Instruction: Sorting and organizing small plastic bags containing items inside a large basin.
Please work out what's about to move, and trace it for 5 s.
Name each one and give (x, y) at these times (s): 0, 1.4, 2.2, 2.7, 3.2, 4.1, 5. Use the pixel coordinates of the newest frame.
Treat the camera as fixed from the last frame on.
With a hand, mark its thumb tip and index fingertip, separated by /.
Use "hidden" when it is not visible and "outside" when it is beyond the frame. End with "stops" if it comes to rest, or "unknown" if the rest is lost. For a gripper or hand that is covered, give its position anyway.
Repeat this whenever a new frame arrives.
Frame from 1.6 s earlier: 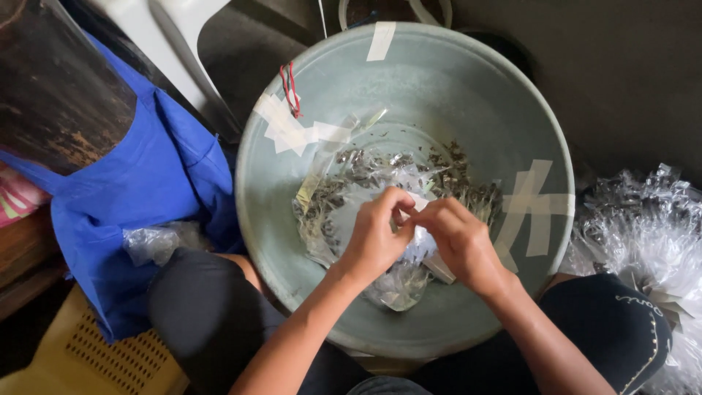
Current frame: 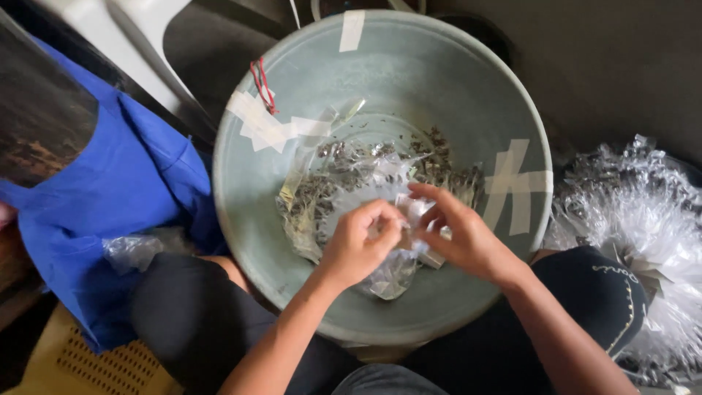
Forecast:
bunch of clear plastic sachets: (378, 219) (415, 211) (469, 188) (508, 158) (422, 207) (479, 158) (473, 167)
left hand: (404, 228)/(405, 234) (346, 264)/(353, 267) (373, 256)/(370, 275) (397, 224)/(396, 237) (438, 171)/(444, 173) (377, 184)/(380, 172) (381, 245)/(383, 238)
right hand: (422, 228)/(414, 199) (593, 257)/(591, 222) (507, 180)/(508, 164) (566, 153)/(560, 137) (446, 188)/(444, 164) (532, 161)/(542, 149) (515, 166)/(522, 152)

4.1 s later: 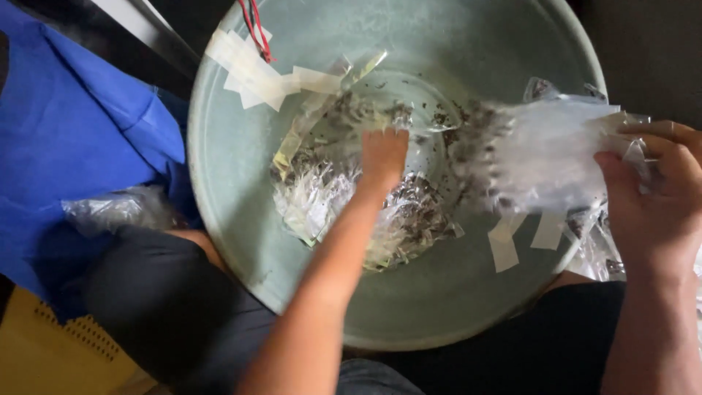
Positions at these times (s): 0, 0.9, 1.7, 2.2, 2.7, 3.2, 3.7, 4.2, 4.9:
bunch of clear plastic sachets: (537, 154) (525, 162) (531, 156) (525, 156) (535, 138) (422, 181) (437, 160) stops
bundle of clear sachets with pink label: hidden (413, 214) (391, 93) (354, 123) (427, 83) (359, 153) stops
left hand: (396, 153)/(401, 140) (392, 225)/(395, 216) (414, 41)/(415, 36) (384, 111)/(375, 107) (427, 82)/(444, 76) (346, 156)/(347, 149) (306, 131)/(302, 133) (304, 86)/(279, 82) (357, 238)/(371, 238)
right hand: (606, 162)/(626, 150) (578, 164)/(595, 150) (592, 156)/(612, 140) (588, 150)/(608, 140) (588, 140)/(595, 128) (418, 235)/(407, 203) (416, 217)/(416, 181) (435, 193)/(438, 168) (422, 260)/(421, 250)

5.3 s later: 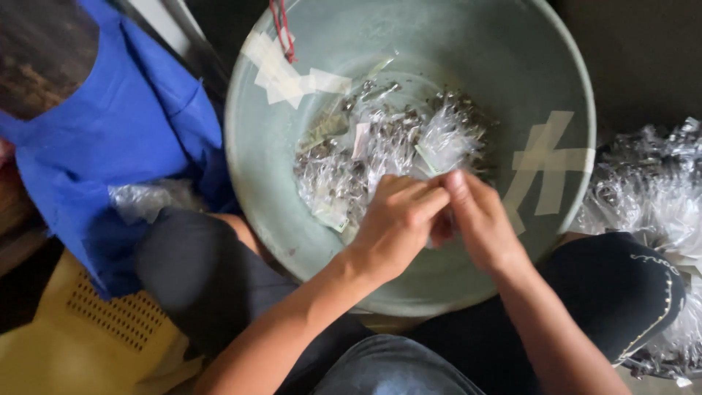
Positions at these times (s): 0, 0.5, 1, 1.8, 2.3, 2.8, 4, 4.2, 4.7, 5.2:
bunch of clear sachets with green label: hidden (428, 196) (442, 194) (433, 218) (429, 257) (474, 263) (473, 224) (444, 227) (449, 229) (470, 241)
left hand: (439, 204)/(449, 208) (439, 254)/(438, 256) (412, 213)/(411, 200) (436, 234)/(446, 224) (399, 218)/(405, 220) (476, 244)/(478, 238) (430, 216)/(437, 208) (434, 225)/(442, 213) (442, 240)/(442, 237) (489, 211)/(491, 204)
right hand: (457, 178)/(433, 194) (458, 255)/(458, 250) (506, 227)/(512, 221) (446, 234)/(443, 232) (459, 254)/(461, 259) (516, 253)/(526, 240) (472, 229)/(473, 225) (449, 226)/(447, 225) (452, 251)/(453, 236) (504, 234)/(499, 230)

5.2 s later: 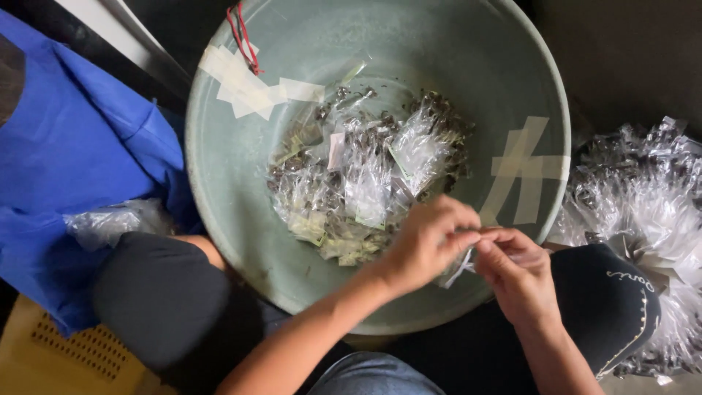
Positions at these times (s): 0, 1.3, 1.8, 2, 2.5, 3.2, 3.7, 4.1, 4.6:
bunch of clear plastic sachets: (424, 140) (424, 140) (424, 140) (424, 140) (424, 138) (440, 141) (441, 211) hidden hidden
bunch of clear sachets with green label: (452, 258) (449, 231) (463, 249) (445, 238) (454, 236) (459, 225) (441, 218) (448, 221) (470, 246)
left hand: (471, 225)/(472, 218) (440, 232)/(446, 230) (485, 228)/(488, 221) (417, 166)/(421, 170) (397, 168)/(402, 166) (424, 141)/(427, 133) (438, 203)/(445, 191) (436, 200)/(440, 197) (476, 216)/(485, 214)
right hand: (487, 246)/(483, 241) (445, 237)/(444, 227) (496, 236)/(491, 230) (518, 238)/(515, 232) (512, 230)/(505, 225) (499, 217)/(503, 211) (454, 197)/(451, 199) (451, 217)/(455, 207) (491, 222)/(490, 214)

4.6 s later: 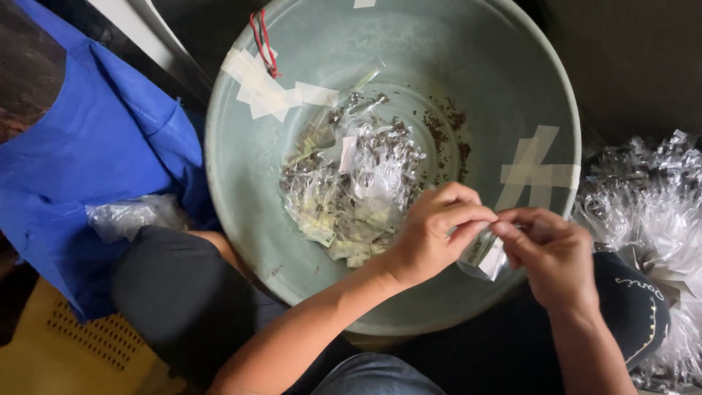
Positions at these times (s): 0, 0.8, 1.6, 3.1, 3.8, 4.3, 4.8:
bunch of clear sachets with green label: (477, 252) (449, 226) (439, 230) (432, 219) (453, 244) (446, 229) (436, 217)
bundle of clear sachets with pink label: (369, 151) (369, 151) (369, 151) (369, 151) (369, 151) (369, 151) (392, 159)
left hand: (484, 223)/(493, 221) (372, 192)/(372, 197) (398, 195)/(404, 190) (433, 216)/(444, 203) (457, 204)/(466, 205) (334, 165)/(336, 157) (378, 168)/(381, 158)
right hand: (499, 230)/(497, 222) (509, 222)/(503, 220) (451, 214)/(453, 211) (449, 211)/(450, 196) (468, 224)/(475, 215) (514, 235)/(508, 231) (472, 225)/(472, 213)

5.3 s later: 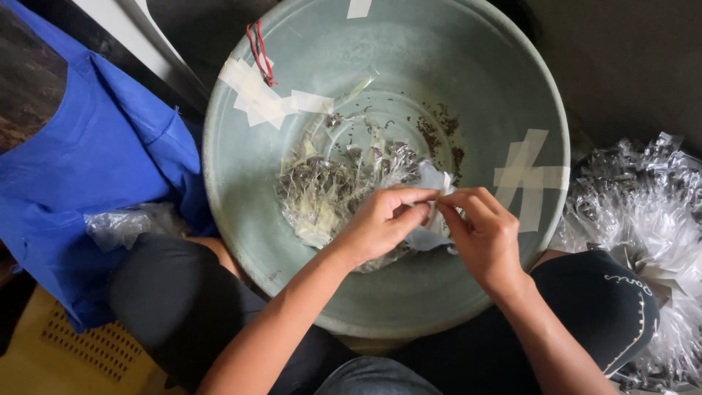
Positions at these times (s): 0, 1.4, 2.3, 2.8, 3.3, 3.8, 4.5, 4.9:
bunch of clear sachets with green label: (430, 214) (456, 236) (422, 223) (424, 229) (441, 234) (449, 222) (421, 219) (423, 213)
bundle of clear sachets with yellowish labels: (316, 201) (316, 201) (316, 201) (316, 201) (316, 201) (329, 205) (393, 210) (412, 206)
left hand: (424, 212)/(441, 194) (359, 223)/(365, 221) (413, 206)/(425, 184) (424, 202)/(429, 198) (453, 211)/(454, 196) (320, 242)/(321, 242) (405, 192)/(410, 195) (412, 206)/(415, 200)
right hand: (443, 204)/(441, 200) (533, 240)/(528, 238) (438, 200)/(440, 200) (433, 207)/(430, 199) (467, 213)/(467, 207) (502, 219)/(498, 215) (434, 203)/(434, 196) (442, 195)/(443, 190)

